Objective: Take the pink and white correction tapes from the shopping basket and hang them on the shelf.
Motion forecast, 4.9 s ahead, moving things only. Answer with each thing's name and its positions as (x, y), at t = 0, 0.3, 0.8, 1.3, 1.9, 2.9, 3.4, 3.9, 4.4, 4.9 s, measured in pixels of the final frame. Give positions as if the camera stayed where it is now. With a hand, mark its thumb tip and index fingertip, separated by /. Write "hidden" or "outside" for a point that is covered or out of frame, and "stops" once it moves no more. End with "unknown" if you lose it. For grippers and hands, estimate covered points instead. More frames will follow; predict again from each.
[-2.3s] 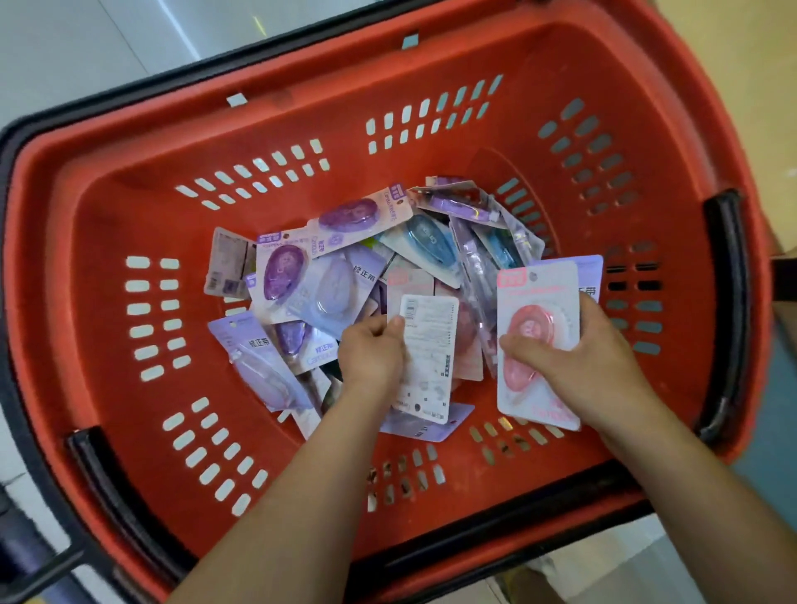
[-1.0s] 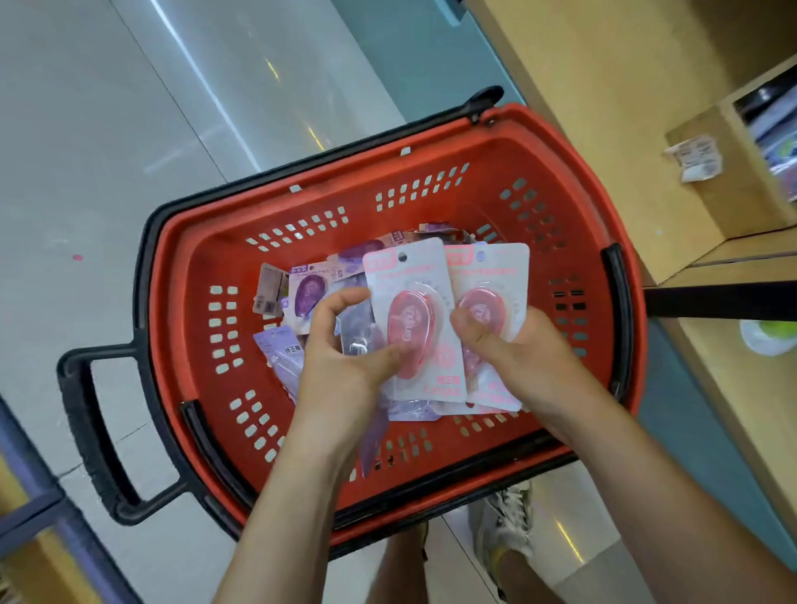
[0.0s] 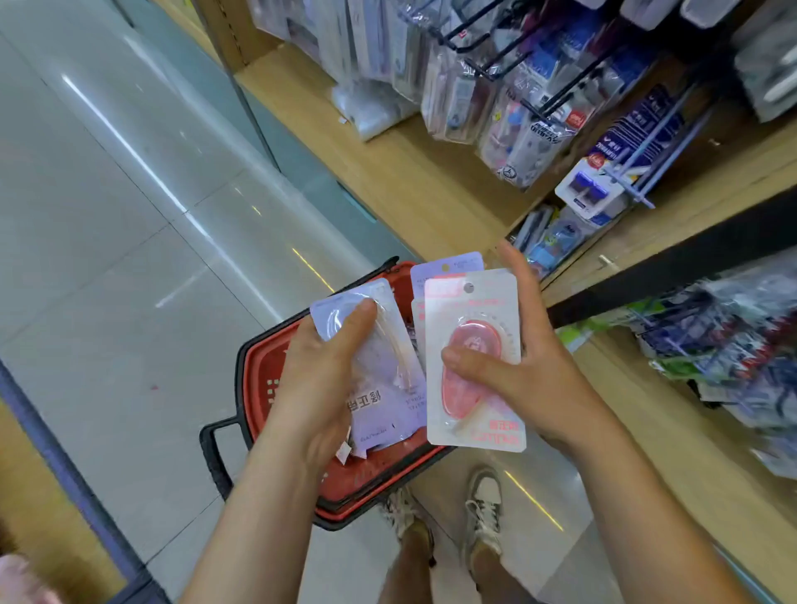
lavender correction tape pack: (371, 364) (481, 364) hidden hidden hidden hidden hidden hidden hidden hidden
pink and white correction tape pack: (473, 361) (658, 415) hidden hidden hidden hidden hidden hidden hidden hidden
lavender correction tape pack: (442, 269) (592, 284) outside hidden hidden hidden hidden hidden hidden hidden
left hand: (372, 310)/(379, 309) (467, 329)/(461, 292) unknown
right hand: (440, 356)/(500, 240) (615, 405)/(729, 236) unknown

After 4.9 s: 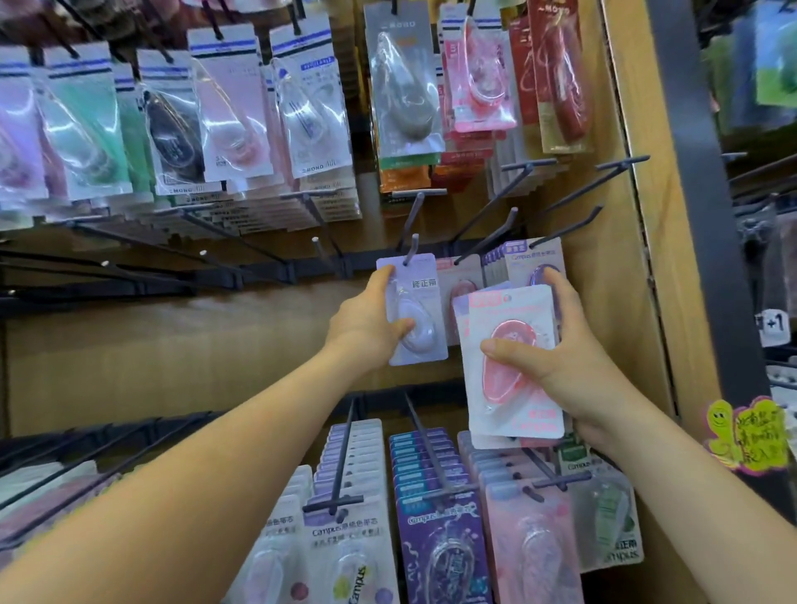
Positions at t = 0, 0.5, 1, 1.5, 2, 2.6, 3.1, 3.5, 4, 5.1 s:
lavender correction tape pack: (413, 309) (424, 311) (448, 273) stops
pink and white correction tape pack: (513, 362) (505, 359) (499, 319) (492, 318) (514, 265) (502, 288) (488, 293) (472, 296) (492, 283) hidden
pink and white correction tape pack: hidden (463, 424) (556, 344) (586, 356) (607, 329) (584, 332) (583, 325) (571, 323) (558, 312) (528, 276)
pink and white correction tape pack: (479, 440) (499, 436) (524, 433) (590, 460) (602, 434) (588, 428) (583, 412) (580, 408) (569, 403) (591, 341)
lavender correction tape pack: (463, 309) (464, 303) hidden hidden hidden hidden hidden hidden hidden (631, 284)
left hand: (413, 320)/(389, 266) (439, 295)/(415, 264) (488, 326)/(483, 335) (483, 333)/(466, 323) (513, 281)/(485, 229) (504, 298)/(471, 253) (485, 309)/(472, 278) (465, 309)/(455, 284) (531, 297)/(521, 317) (515, 267)/(496, 225)
right hand: (479, 346)/(538, 263) (479, 334)/(516, 290) (502, 330)/(517, 282) (543, 388)/(588, 265) (556, 358)/(581, 256) (542, 356)/(557, 270) (540, 345)/(594, 255) (532, 346)/(584, 258) (530, 332)/(555, 266) (560, 349)/(626, 239)

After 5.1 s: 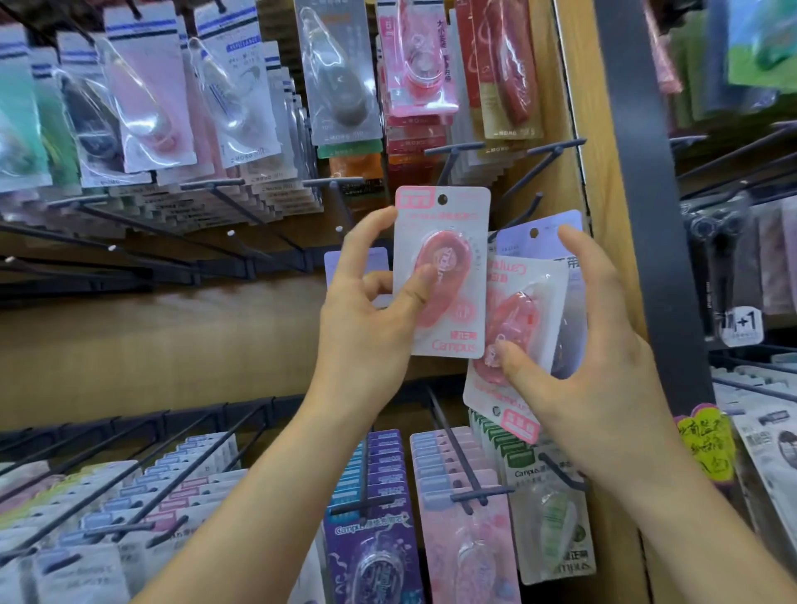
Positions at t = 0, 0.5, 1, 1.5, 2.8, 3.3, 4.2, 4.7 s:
pink and white correction tape pack: (440, 271) (456, 280) (453, 279) (426, 289) (414, 267) (414, 267) hidden hidden
pink and white correction tape pack: (516, 342) (527, 347) (525, 354) (512, 345) (447, 320) (433, 359) (455, 273) (468, 280)
lavender correction tape pack: (558, 280) (571, 285) (575, 288) (555, 278) (534, 307) (479, 334) (544, 309) (536, 314)
left hand: (439, 262)/(416, 216) (470, 292)/(434, 212) (485, 300)/(420, 215) (427, 308)/(401, 276) (444, 362)/(426, 296) (393, 374)/(434, 322) (480, 284)/(446, 211) (478, 273)/(454, 233)
right hand: (489, 351)/(550, 230) (501, 360)/(579, 239) (504, 357)/(544, 276) (496, 348)/(529, 263) (518, 301)/(520, 263) (480, 335)/(458, 336) (521, 327)/(538, 274) (493, 329)/(524, 263)

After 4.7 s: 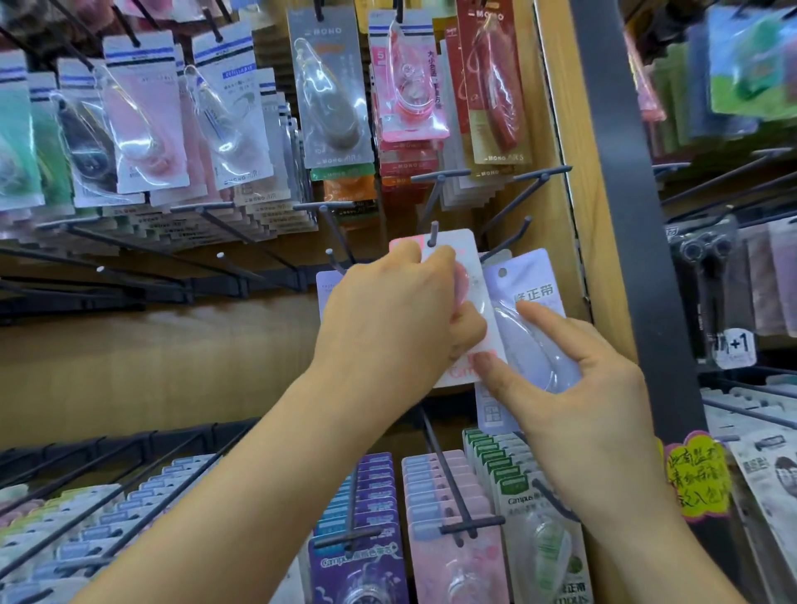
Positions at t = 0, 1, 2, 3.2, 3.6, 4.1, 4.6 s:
pink and white correction tape pack: (456, 305) (421, 308) (417, 311) (417, 311) (417, 311) (417, 311) hidden
lavender correction tape pack: (526, 339) (506, 328) (345, 325) (342, 329) (353, 326) (321, 346) hidden
left hand: (468, 296)/(444, 256) (424, 320)/(422, 291) (321, 237)/(322, 236) (345, 325)/(338, 315) (354, 326)/(343, 320) (158, 442)/(189, 438) outside
right hand: (482, 355)/(514, 287) (504, 344)/(548, 292) (367, 362)/(371, 331) (375, 383)/(384, 347) (394, 411)/(393, 390) (191, 484)/(186, 461) outside

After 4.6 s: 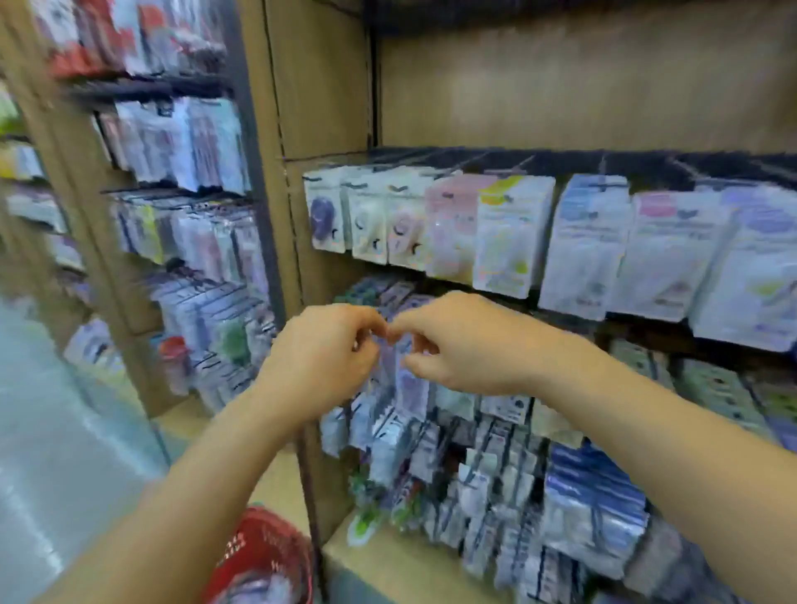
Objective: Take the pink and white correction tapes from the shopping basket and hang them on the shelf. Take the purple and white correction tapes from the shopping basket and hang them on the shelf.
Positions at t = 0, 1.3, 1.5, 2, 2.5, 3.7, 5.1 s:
bunch of lavender correction tape packs: hidden outside outside outside outside outside (196, 580)
left hand: (367, 339)/(389, 338) outside outside outside outside outside (170, 599)/(173, 599)
right hand: (402, 349)/(393, 341) (249, 599)/(252, 581) outside outside outside outside (200, 591)/(196, 579)

